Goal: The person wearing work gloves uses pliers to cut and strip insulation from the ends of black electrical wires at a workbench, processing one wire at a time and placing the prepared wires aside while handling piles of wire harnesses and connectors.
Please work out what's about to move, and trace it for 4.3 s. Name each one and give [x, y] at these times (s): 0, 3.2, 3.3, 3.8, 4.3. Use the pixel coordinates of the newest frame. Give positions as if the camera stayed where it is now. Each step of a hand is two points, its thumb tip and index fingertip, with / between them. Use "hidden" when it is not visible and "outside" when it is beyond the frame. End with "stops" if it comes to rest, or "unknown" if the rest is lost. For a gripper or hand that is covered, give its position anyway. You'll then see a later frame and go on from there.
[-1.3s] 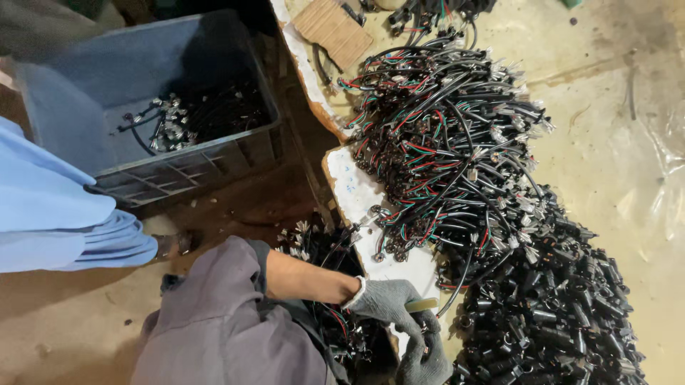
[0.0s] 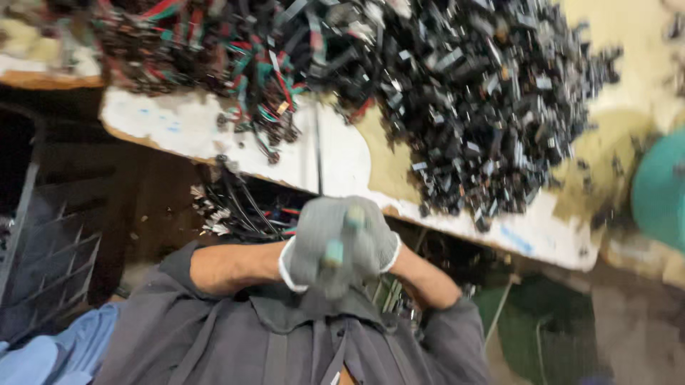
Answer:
pliers with teal and yellow handles: [344, 235] [306, 130] [335, 180] [272, 163] [253, 146]
black cylindrical switch with copper contacts: hidden [433, 153] [410, 165] [391, 208] [367, 213]
left hand: [373, 253]/[369, 240] [347, 138]/[338, 125] [346, 174]/[340, 163] [295, 171]/[291, 167] [265, 148]/[256, 133]
right hand: [335, 235]/[332, 216] [409, 132]/[436, 122] [391, 148]/[408, 139] [373, 195]/[381, 197] [348, 202]/[359, 203]

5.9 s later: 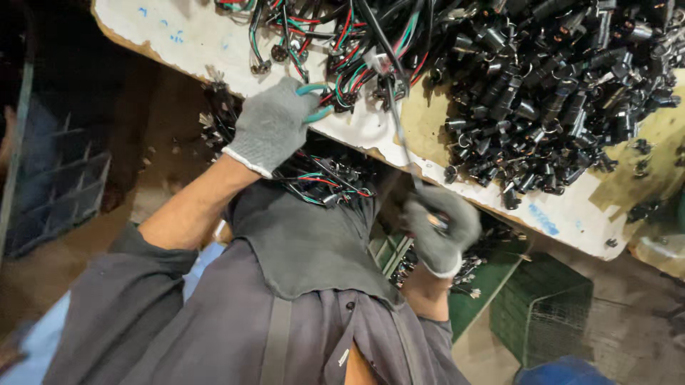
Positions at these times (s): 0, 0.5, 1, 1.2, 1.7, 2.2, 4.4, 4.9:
pliers with teal and yellow handles: [314, 103] [300, 102] [301, 100] [309, 94] [286, 76] [342, 130] hidden [286, 105]
black cylindrical switch with copper contacts: [438, 221] [500, 221] hidden hidden hidden hidden hidden hidden
black wire harness with colored leads: [400, 134] [447, 212] hidden hidden hidden hidden hidden hidden
black cylindrical switch with copper contacts: hidden hidden hidden [557, 161] [379, 170] [367, 181] hidden hidden
black wire harness with colored leads: hidden hidden hidden hidden [355, 91] [384, 103] hidden hidden
left hand: [314, 113]/[313, 104] [290, 115]/[302, 108] [302, 111]/[321, 92] [291, 109]/[316, 93] [312, 135]/[331, 96] [367, 172]/[381, 146] unknown
right hand: [415, 197]/[423, 189] [500, 188]/[510, 184] outside [540, 141]/[549, 141] [351, 168]/[372, 155] [340, 205]/[344, 160] unknown

